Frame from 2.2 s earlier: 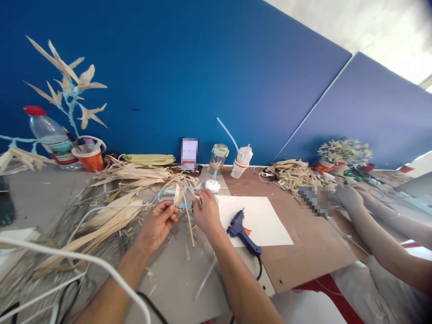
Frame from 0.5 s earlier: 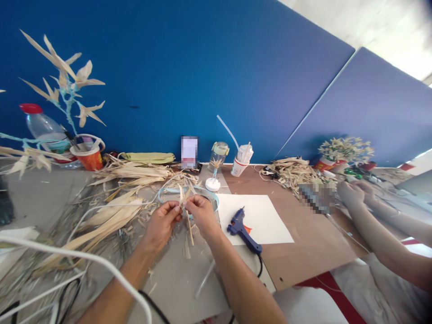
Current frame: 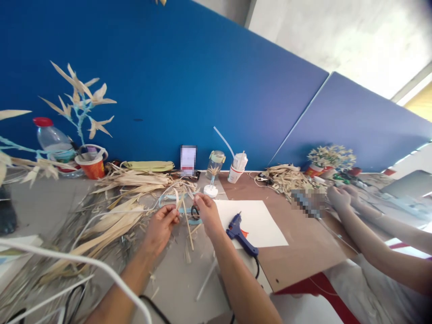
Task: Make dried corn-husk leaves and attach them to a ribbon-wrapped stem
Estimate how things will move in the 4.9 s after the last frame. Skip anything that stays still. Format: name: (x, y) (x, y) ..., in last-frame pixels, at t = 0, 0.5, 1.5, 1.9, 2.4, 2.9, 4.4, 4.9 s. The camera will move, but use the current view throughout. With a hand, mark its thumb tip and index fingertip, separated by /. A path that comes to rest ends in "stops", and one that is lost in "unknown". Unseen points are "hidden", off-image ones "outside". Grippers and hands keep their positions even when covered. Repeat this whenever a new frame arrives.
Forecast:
blue hot glue gun: (240, 235) (237, 237) (245, 212) (201, 209) (199, 216) (196, 216) (197, 218) (199, 215)
curved corn-husk leaf: (177, 198) (172, 198) (172, 197) (165, 194) (167, 195) stops
left hand: (180, 210)/(177, 209) (176, 210)/(173, 208) (175, 210)/(172, 208) (169, 206)/(167, 205) stops
right hand: (196, 196)/(194, 198) (230, 219)/(227, 217) (237, 223)/(231, 217) (195, 217)/(192, 217) (190, 226)/(190, 225) (189, 228)/(191, 229) (191, 228)/(192, 231) (191, 225)/(194, 229)

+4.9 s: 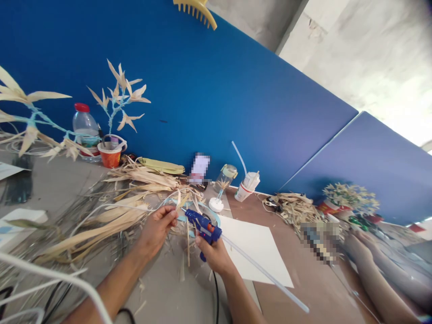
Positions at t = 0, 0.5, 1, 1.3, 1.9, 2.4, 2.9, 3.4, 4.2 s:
blue hot glue gun: (205, 228) (203, 228) (207, 227) (225, 222) (237, 251) stops
curved corn-husk leaf: (179, 198) (179, 198) (177, 198) (179, 198) (180, 201) (182, 203) (184, 205) (187, 206) (183, 204)
left hand: (180, 211)/(176, 211) (180, 212)/(177, 211) (178, 211)/(175, 210) (178, 213)/(176, 211) (179, 216)/(177, 213) (180, 215)/(178, 213) (183, 216)/(181, 217) (186, 218)/(184, 218) (183, 216)/(180, 218)
right hand: (194, 237)/(196, 242) (193, 239)/(195, 242) (198, 235)/(197, 236) (219, 231)/(222, 227) (246, 250)/(243, 238) (187, 213)/(184, 213) (183, 217)/(186, 217) (185, 217)/(185, 219) (192, 210)/(191, 212)

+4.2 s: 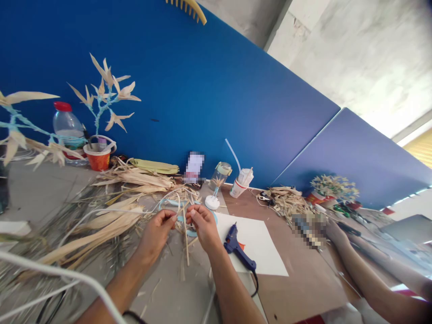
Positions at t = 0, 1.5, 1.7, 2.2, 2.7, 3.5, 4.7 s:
curved corn-husk leaf: (179, 204) (185, 211) (184, 212) (184, 211) (184, 211) (184, 210) (176, 205)
left hand: (180, 216)/(177, 219) (187, 223)/(184, 217) (187, 226)/(184, 221) (182, 221)/(183, 224) (182, 222)/(182, 225) (186, 224)/(183, 224) (180, 218)/(175, 218)
right hand: (189, 210)/(188, 212) (188, 211)/(189, 218) (187, 213)/(188, 219) (187, 212)/(187, 219) (189, 209)/(189, 216) (191, 210)/(193, 207) (190, 230)/(188, 219)

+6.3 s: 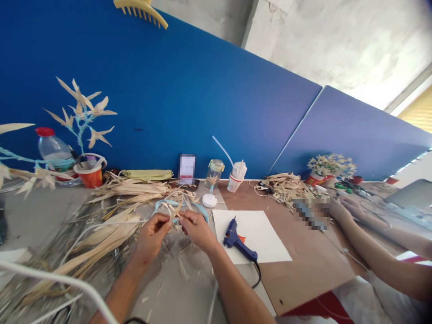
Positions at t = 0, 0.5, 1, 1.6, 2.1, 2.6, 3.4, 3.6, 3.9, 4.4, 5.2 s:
curved corn-husk leaf: (168, 208) (174, 214) (181, 219) (176, 214) (169, 206) (173, 208) (158, 201) (149, 203) (135, 196) (132, 198) (114, 208)
narrow straight husk strip: (178, 210) (184, 215) (188, 223) (206, 203) hidden hidden (201, 237) stops
left hand: (173, 221)/(170, 223) (177, 226)/(176, 229) (180, 232)/(179, 236) (178, 230)/(175, 233) (173, 221)/(170, 223) (171, 219)/(169, 222) (158, 213)/(155, 213) (150, 211)/(149, 213) (141, 208)/(136, 210) (135, 207)/(132, 209) (132, 207)/(125, 210)
right hand: (179, 217)/(181, 227) (180, 211)/(179, 233) (184, 216)/(192, 234) (204, 198)/(203, 217) (195, 210)/(194, 202) (187, 212)/(184, 208) (181, 221)/(178, 218) (179, 222)/(177, 216) (176, 221)/(175, 212) (176, 221)/(173, 214) (151, 224)/(153, 225)

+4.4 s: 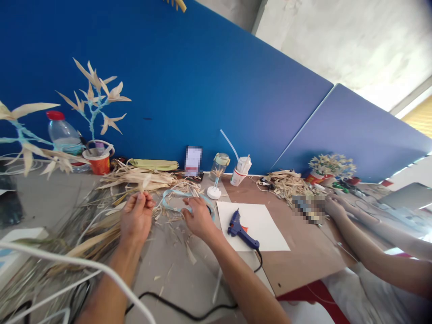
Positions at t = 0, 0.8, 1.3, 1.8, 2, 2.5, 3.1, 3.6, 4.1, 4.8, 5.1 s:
curved corn-husk leaf: (144, 184) (128, 193) (145, 189) (150, 190) (157, 187) (158, 189) (171, 199) (169, 200) (174, 203) (172, 202) (169, 202)
small corn-husk leaf: hidden hidden hidden (201, 197) (204, 195) (201, 206) (187, 212) (184, 215) (187, 216) (189, 213) (185, 214)
left hand: (147, 193)/(144, 195) (145, 193)/(138, 196) (150, 193)/(148, 197) (158, 197)/(154, 197) (159, 197)/(156, 197) (167, 199)/(164, 199) (187, 210)/(185, 207) (185, 209)/(181, 214) (189, 211)/(187, 218) (189, 211)/(185, 216) (187, 210)/(185, 215)
right hand: (184, 209)/(182, 203) (160, 211)/(161, 212) (181, 204)/(179, 203) (201, 199)/(196, 197) (205, 198)/(199, 194) (202, 232)/(199, 232) (189, 214)/(192, 211) (186, 219)/(189, 220) (189, 215)/(192, 219) (192, 204)/(193, 215) (189, 210)/(190, 215)

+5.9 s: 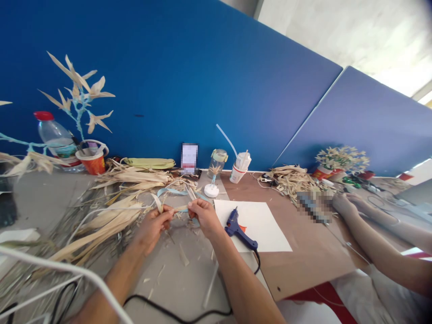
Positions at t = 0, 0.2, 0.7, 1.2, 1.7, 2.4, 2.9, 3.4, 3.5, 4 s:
curved corn-husk leaf: (158, 202) (157, 202) (166, 201) (173, 203) (179, 200) (180, 202) (182, 202) (185, 203) (185, 205) (187, 206)
small corn-husk leaf: (181, 209) (179, 209) (189, 203) (191, 205) (190, 203) (190, 207) (190, 210) (189, 214) (189, 216) (189, 218)
left hand: (176, 210)/(171, 215) (174, 208)/(170, 214) (178, 210)/(178, 206) (182, 216)/(184, 224) (181, 216)/(181, 213) (181, 217)/(180, 220) (183, 219)/(180, 216) (183, 221)/(181, 220) stops
right hand: (188, 204)/(191, 210) (184, 206)/(184, 205) (191, 202)/(191, 206) (189, 206)/(189, 209) (188, 205)/(188, 208) (190, 205)/(190, 206) (187, 213)/(187, 211) (186, 211)/(186, 214) (187, 209)/(187, 215) (189, 204)/(191, 210)

